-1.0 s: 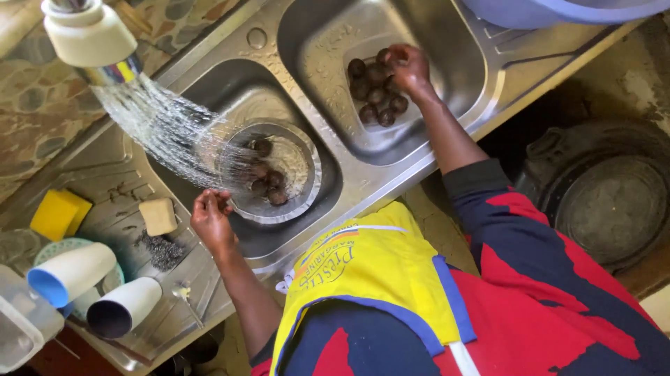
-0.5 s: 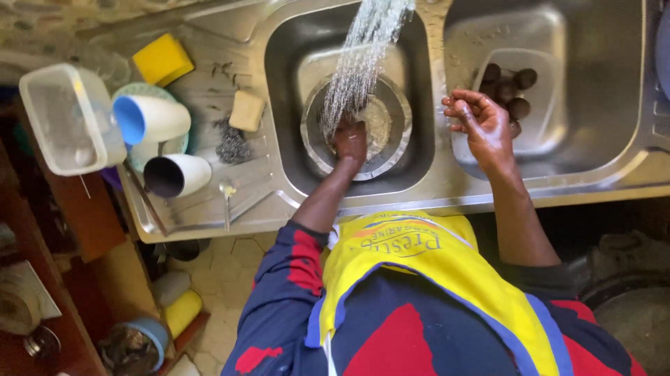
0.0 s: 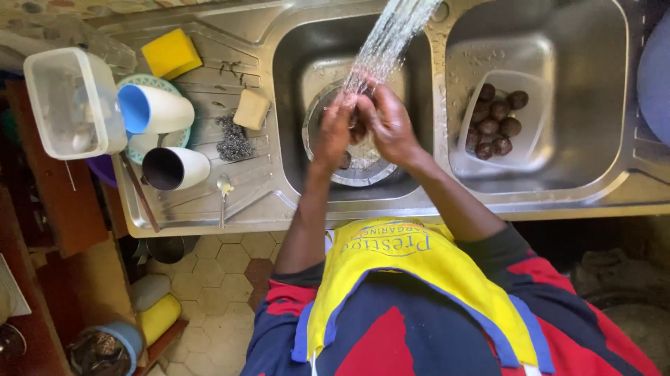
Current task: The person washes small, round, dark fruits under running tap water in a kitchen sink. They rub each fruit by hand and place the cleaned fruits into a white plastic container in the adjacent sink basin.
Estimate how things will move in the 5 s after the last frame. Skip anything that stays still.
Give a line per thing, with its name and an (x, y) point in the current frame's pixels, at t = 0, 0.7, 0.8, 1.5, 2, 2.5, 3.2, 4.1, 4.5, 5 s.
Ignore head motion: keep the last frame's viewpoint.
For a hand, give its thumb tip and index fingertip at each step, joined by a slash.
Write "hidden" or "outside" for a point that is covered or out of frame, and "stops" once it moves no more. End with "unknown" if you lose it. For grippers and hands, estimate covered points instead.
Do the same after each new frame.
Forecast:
small round dark fruit: (357, 127) hidden hidden hidden (375, 107) (372, 112) hidden hidden hidden (364, 108)
left hand: (340, 94)/(362, 103) (361, 96)/(366, 91) (364, 95)/(364, 82) (356, 85)/(356, 75) (367, 89)/(365, 94) (366, 88)/(363, 96) (358, 95)/(364, 102) (364, 85)/(373, 98) (365, 93)/(370, 117) (365, 91)/(356, 72)
right hand: (369, 98)/(364, 87) (375, 75)/(358, 91) (373, 73)/(360, 83) (375, 87)/(370, 77) (376, 86)/(373, 75) (375, 91)/(367, 80) (371, 97)/(362, 83) (378, 94)/(367, 85) (372, 85)/(360, 98) (366, 95)/(367, 79)

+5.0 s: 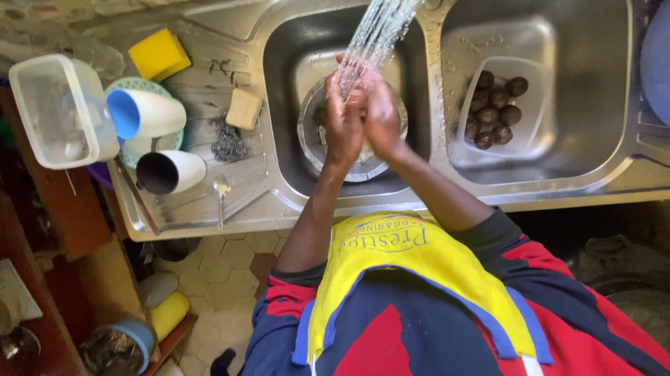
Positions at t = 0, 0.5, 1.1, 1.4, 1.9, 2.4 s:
small round dark fruit: (358, 107) (353, 111) (339, 103) (347, 106) (352, 104) (353, 109)
left hand: (358, 89)/(348, 70) (329, 92)/(335, 80) (356, 95)/(343, 83) (348, 91)/(344, 88) (342, 84)/(348, 93) (333, 96)/(349, 96)
right hand: (360, 93)/(361, 76) (354, 104)/(348, 84) (361, 87)/(360, 84) (360, 91)/(357, 98) (357, 86)/(346, 89) (369, 94)/(358, 90)

